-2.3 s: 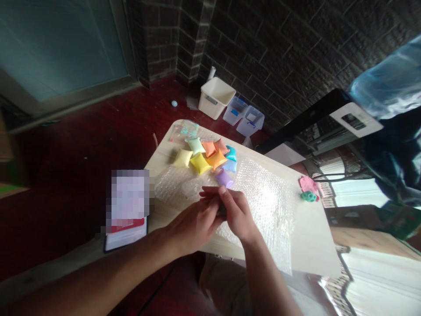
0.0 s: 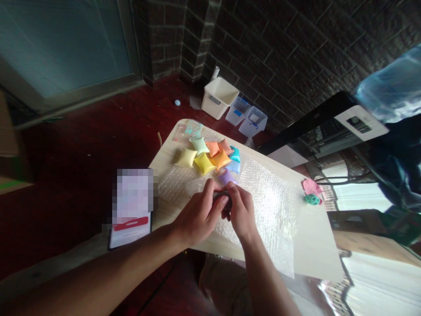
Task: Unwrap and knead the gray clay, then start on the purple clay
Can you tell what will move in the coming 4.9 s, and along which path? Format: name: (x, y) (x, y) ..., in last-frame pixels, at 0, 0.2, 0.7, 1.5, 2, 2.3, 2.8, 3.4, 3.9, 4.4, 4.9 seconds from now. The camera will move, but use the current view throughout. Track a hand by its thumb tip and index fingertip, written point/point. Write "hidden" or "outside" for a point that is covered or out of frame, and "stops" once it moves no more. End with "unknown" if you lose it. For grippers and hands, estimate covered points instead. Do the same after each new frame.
gray clay lump: (223, 198) (222, 198) (224, 195) (230, 199) (236, 190) (229, 199) (225, 201) (229, 202) (227, 201) (227, 207) (223, 201)
left hand: (229, 198)/(225, 198) (227, 191)/(221, 195) (228, 201)/(226, 197) (225, 189)/(231, 184) (215, 178)/(219, 178) (226, 189)/(224, 184) (229, 207)/(228, 202) (230, 210)/(232, 207) (231, 205)/(232, 206) (231, 207)/(229, 211) (224, 193)/(220, 194)
right hand: (228, 182)/(221, 199) (231, 182)/(219, 191) (239, 177)/(226, 197) (219, 199)/(218, 197) (230, 193)/(225, 185) (233, 183)/(220, 196) (237, 184)/(223, 186) (247, 191)/(233, 176) (263, 184)/(227, 181) (238, 187)/(210, 189) (228, 184)/(220, 199)

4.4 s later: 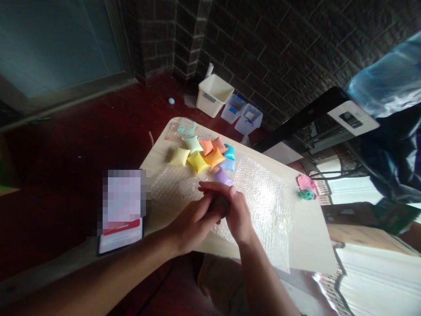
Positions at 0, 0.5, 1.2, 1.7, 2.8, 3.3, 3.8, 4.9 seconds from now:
gray clay lump: (220, 206) (218, 200) (221, 200) (219, 199) (216, 199) (216, 198) (214, 200) (212, 199)
left hand: (225, 207)/(223, 211) (218, 192)/(214, 193) (217, 202)/(220, 194) (221, 205)/(224, 193) (218, 194)/(215, 200) (220, 201)/(218, 198) unknown
right hand: (231, 186)/(203, 189) (222, 184)/(215, 199) (234, 178)/(216, 197) (230, 180)/(220, 200) (224, 186)/(217, 200) (222, 183)/(218, 203) (218, 187)/(216, 204) (216, 187)/(213, 201)

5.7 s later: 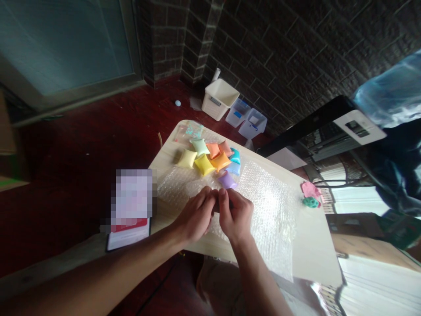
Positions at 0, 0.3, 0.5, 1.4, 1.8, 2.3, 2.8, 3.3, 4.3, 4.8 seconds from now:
gray clay lump: (216, 203) (216, 204) (215, 202) (217, 197) (221, 200) (219, 200) (232, 196) (239, 199) (243, 208) (237, 203)
right hand: (222, 191)/(219, 205) (222, 191)/(221, 210) (220, 190)/(215, 200) (220, 187)/(215, 199) (225, 186)/(219, 203) (221, 197)/(214, 186) (217, 201)/(220, 202) (240, 184)/(231, 189) (247, 181)/(249, 200) (248, 190)/(239, 189)

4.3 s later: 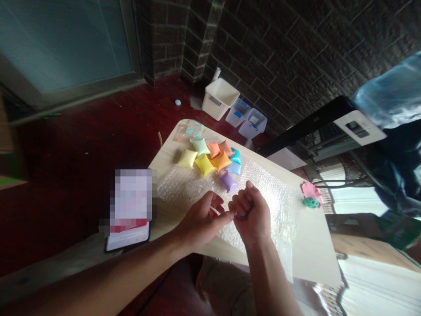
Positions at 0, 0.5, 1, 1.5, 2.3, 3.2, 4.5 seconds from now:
gray clay lump: (243, 208) (238, 203) (245, 209) (234, 197) (236, 214) (240, 212) (220, 212)
left hand: (236, 211)/(223, 209) (237, 209)/(235, 217) (234, 214)/(227, 230) (235, 204)/(228, 217) (237, 220)/(227, 230) (233, 213)/(229, 233) (231, 196)/(224, 215)
right hand: (248, 182)/(250, 201) (249, 190)/(239, 190) (253, 181)/(255, 203) (257, 181)/(237, 188) (248, 185)/(250, 211) (255, 180)/(246, 197) (234, 194)/(216, 198)

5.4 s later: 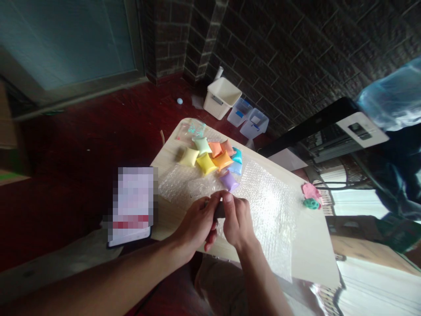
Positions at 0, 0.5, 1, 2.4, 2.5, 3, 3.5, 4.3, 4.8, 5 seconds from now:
gray clay lump: (220, 210) (224, 207) (221, 205) (279, 260) (281, 246) (288, 243) (282, 250) (269, 230) stops
left hand: (225, 190)/(218, 212) (220, 188)/(220, 207) (217, 185)/(223, 195) (267, 227)/(262, 250) (274, 226)/(272, 240) (293, 241)/(287, 238) (285, 199)/(297, 213) (261, 187)/(275, 200) (268, 199)/(258, 210) (270, 199)/(260, 214)
right hand: (223, 192)/(211, 205) (244, 185)/(214, 193) unknown

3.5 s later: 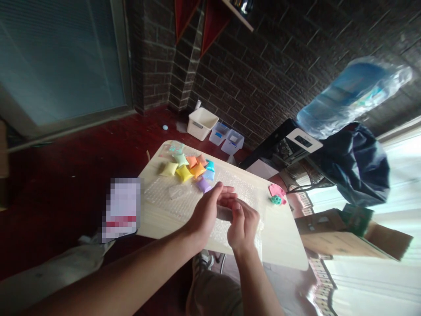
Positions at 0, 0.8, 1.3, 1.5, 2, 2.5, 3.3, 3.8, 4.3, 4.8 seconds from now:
gray clay lump: (224, 212) (218, 204) (218, 204) (218, 203) (221, 211) (226, 216) (230, 218) stops
left hand: (222, 180)/(233, 190) (214, 178)/(225, 186) (218, 185)/(216, 196) (219, 185)/(216, 198) (223, 191)/(216, 208) (230, 201)/(226, 215) (233, 208)/(230, 219) (232, 206)/(230, 215) stops
right hand: (236, 202)/(222, 215) (217, 207)/(220, 201) (214, 208)/(216, 197) (213, 209)/(218, 194) (246, 199)/(231, 193) (246, 201)/(226, 189) (263, 207)/(241, 183) (259, 205)/(238, 184) (261, 202)/(232, 182) (257, 204)/(237, 185)

